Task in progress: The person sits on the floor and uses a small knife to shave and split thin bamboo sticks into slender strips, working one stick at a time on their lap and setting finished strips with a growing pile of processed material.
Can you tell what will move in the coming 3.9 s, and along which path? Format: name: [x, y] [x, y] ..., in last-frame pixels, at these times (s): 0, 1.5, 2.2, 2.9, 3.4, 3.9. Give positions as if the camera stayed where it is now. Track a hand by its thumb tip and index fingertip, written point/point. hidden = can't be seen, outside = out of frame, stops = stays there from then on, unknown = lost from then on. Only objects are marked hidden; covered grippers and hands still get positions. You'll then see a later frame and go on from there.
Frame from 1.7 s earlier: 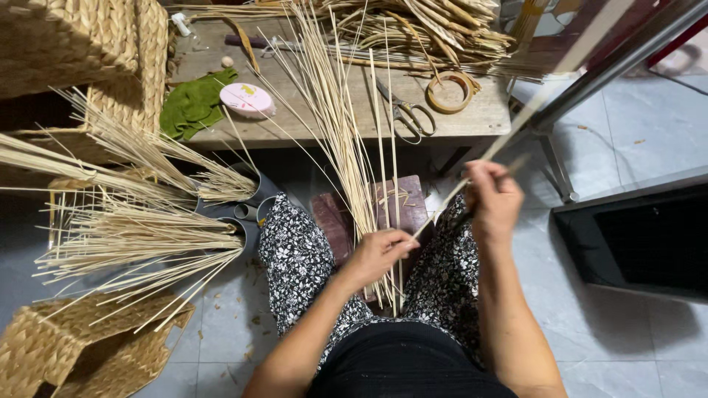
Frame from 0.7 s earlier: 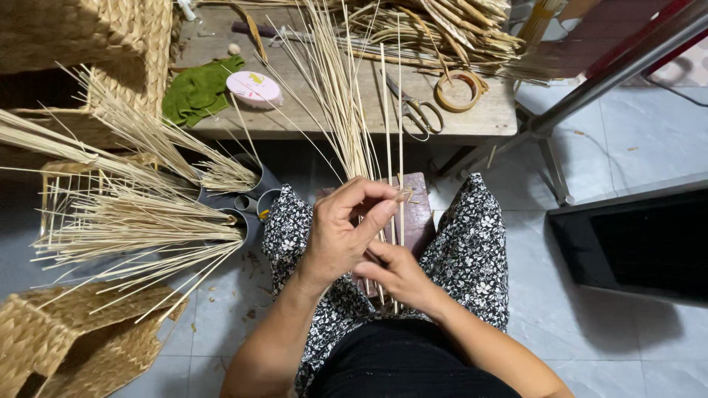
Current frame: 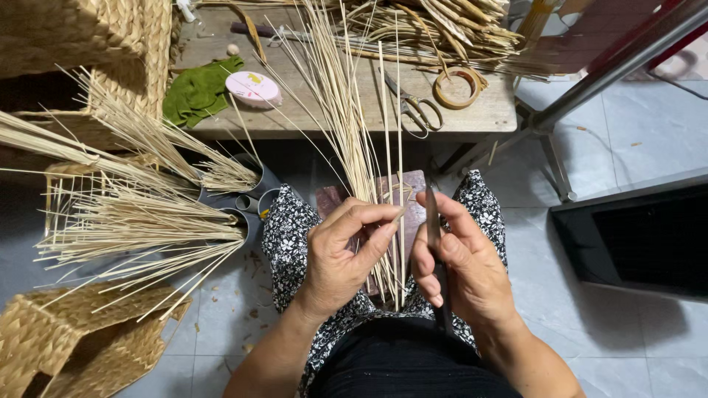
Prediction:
small black-handled knife: [435, 252] [428, 260] [434, 257] [419, 287] [401, 257] [389, 289]
thin bamboo stick: [398, 212] [407, 220] [410, 215] [420, 201] [410, 178] [400, 153]
left hand: [394, 227]/[396, 211] [397, 230]/[400, 215] [400, 230]/[402, 220] [421, 193]/[417, 187] [401, 188]/[395, 160] [407, 152]/[403, 152]
right hand: [448, 238]/[423, 199] [437, 238]/[421, 215] [436, 229]/[421, 206] [398, 233]/[385, 211] [379, 225]/[375, 221] [358, 252]/[354, 252]

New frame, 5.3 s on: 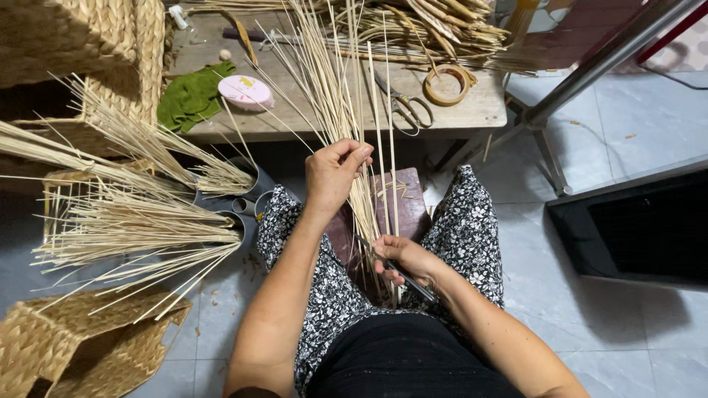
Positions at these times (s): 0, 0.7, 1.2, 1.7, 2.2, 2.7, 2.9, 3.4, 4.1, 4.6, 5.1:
small black-handled knife: [392, 268] [397, 215] [410, 217] [411, 216] [403, 216] [398, 230] [396, 235] [391, 248] [481, 211] [442, 205] [420, 214]
thin bamboo stick: [364, 155] [370, 185] [362, 192] [350, 203] [350, 196] [346, 184] [350, 185] [293, 137] [282, 202] [254, 249] [307, 261]
left hand: [366, 146]/[369, 148] [373, 185]/[375, 175] [364, 197]/[364, 186] [347, 200]/[350, 195] [349, 196]/[353, 190] [346, 189]/[347, 179] [351, 185]/[354, 177] [279, 128]/[281, 117] [123, 215]/[100, 208] [26, 388]/outside [388, 226]/[395, 204]
right hand: [378, 247]/[378, 252] [389, 217]/[385, 220] [396, 214]/[395, 219] [396, 216]/[395, 218] [388, 215]/[386, 219] [383, 226]/[378, 218] [372, 240]/[365, 240] [383, 259]/[386, 263] [464, 210]/[459, 205] [428, 210]/[424, 202] [414, 217]/[405, 201]

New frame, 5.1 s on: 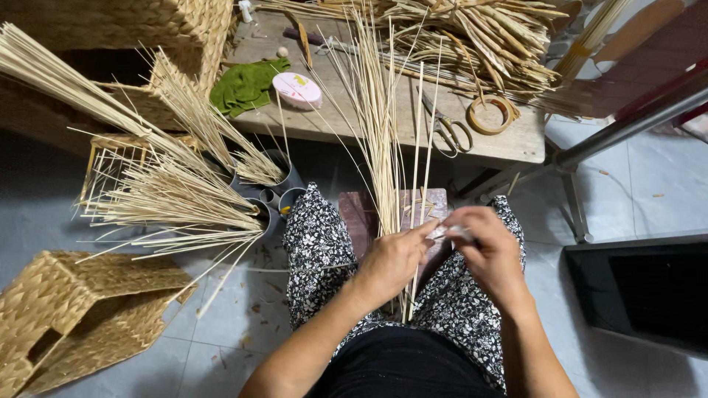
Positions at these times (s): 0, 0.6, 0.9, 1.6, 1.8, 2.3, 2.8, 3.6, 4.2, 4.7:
small black-handled knife: [465, 235] [454, 289] [495, 254] [478, 258] [476, 258] [473, 258] [472, 259] [472, 263] stops
thin bamboo stick: [343, 262] [345, 255] [355, 269] [358, 274] [357, 281] [357, 284] [358, 280] stops
left hand: [429, 242]/[438, 221] [431, 218]/[441, 203] [446, 235]/[456, 226] [455, 228]/[460, 215] stops
right hand: [457, 238]/[452, 221] [457, 264]/[430, 252] [510, 256]/[497, 210] [495, 256]/[471, 214] [492, 258]/[475, 213] [490, 260]/[476, 217] [485, 261]/[476, 218] [485, 263]/[475, 222] stops

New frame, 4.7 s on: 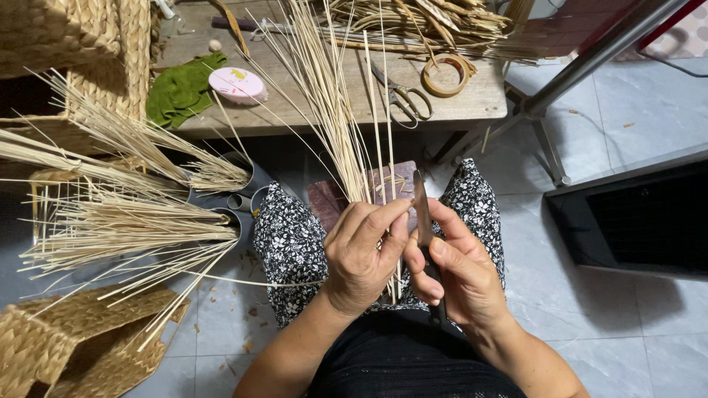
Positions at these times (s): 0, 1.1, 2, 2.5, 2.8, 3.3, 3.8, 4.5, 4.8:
thin bamboo stick: [310, 282] [310, 283] [309, 288] [305, 262] [303, 261] [301, 268] [304, 271] [299, 250] [295, 247]
left hand: [406, 213]/[404, 198] [402, 219]/[403, 201] [403, 211]/[398, 203] [402, 213]/[400, 205] [400, 213]/[397, 206] [400, 216]/[395, 209] [401, 214]/[396, 212] [398, 213]/[391, 198] [404, 222]/[407, 205]
right hand: [439, 243]/[425, 201] [436, 242]/[422, 204] [432, 232]/[412, 198] [438, 231]/[416, 194] [439, 232]/[417, 196] [441, 235]/[416, 199] [440, 238]/[414, 202] [432, 236]/[412, 202] [420, 242]/[402, 213]

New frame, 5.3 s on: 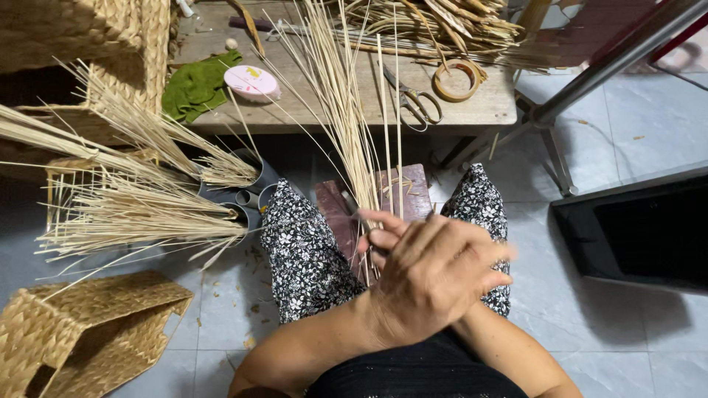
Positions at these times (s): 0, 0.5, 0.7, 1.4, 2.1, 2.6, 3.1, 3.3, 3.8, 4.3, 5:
small black-handled knife: [361, 219] [430, 256] [430, 250] [429, 235] [420, 237] [401, 238] [437, 211] [432, 215] [389, 234] [381, 244] [393, 230]
thin bamboo stick: [374, 223] [454, 212] [449, 204] [457, 205] [440, 153] [403, 150] [485, 128] [474, 119] [361, 159] hidden hidden
fine bamboo strip: hidden hidden [521, 184] hidden hidden hidden [310, 145] [272, 133] [284, 165] [287, 156] [288, 157]
left hand: [494, 276]/[495, 240] [423, 225]/[431, 198] [435, 205]/[447, 187] [423, 197]/[422, 174] [431, 158]/[426, 156] [415, 124]/[413, 122] [310, 124]/[314, 124] [281, 135]/[285, 135] [289, 166]/[293, 163] [287, 155]/[293, 153] [296, 160]/[306, 159]
right hand: [384, 225]/[364, 210] [418, 218]/[404, 214] [397, 225]/[392, 229] [419, 204]/[406, 199] [410, 203]/[394, 196] [395, 217]/[378, 209] [436, 198]/[420, 188] [429, 205]/[416, 199] [381, 219]/[371, 209] [371, 233]/[366, 204] [388, 214]/[386, 185]

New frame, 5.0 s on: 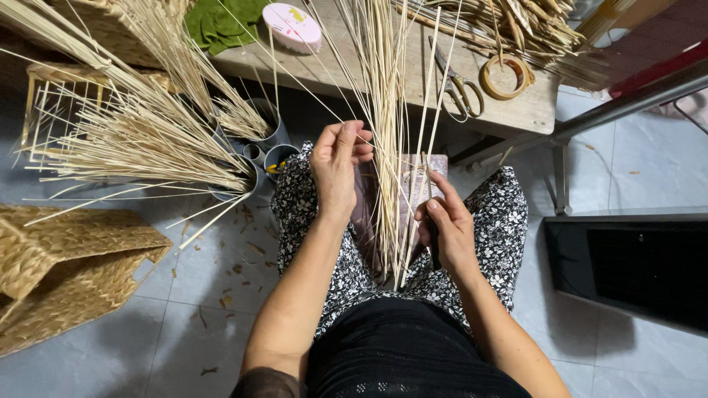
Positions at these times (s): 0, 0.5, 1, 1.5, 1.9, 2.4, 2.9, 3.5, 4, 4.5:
small black-handled knife: [431, 221] [467, 191] [536, 196] [527, 190] [519, 188] [515, 189] [499, 181] [428, 176] [426, 188] [448, 208]
fine bamboo strip: [343, 122] [410, 195] [338, 138] [295, 117] [257, 101] hidden hidden hidden hidden hidden
long thick bamboo stick: [434, 133] [434, 133] [434, 133] [434, 133] [434, 133] [434, 133] [434, 133] [434, 133] [434, 133] [457, 142]
left hand: [352, 126]/[361, 128] [427, 185]/[433, 188] [362, 149]/[375, 150] [297, 110]/[305, 107] [260, 90]/[264, 84] [255, 104]/[277, 90] [324, 109]/[328, 104] [410, 172]/[374, 150] [400, 189]/[384, 155] [408, 197]/[375, 163]
right hand: [431, 203]/[433, 173] [469, 188]/[474, 165] [537, 197]/[531, 184] [530, 191]/[522, 180] [522, 185]/[513, 176] [518, 182]/[509, 174] [490, 179]/[485, 172] [427, 175]/[424, 171] [421, 184]/[421, 182] [448, 200]/[444, 198]

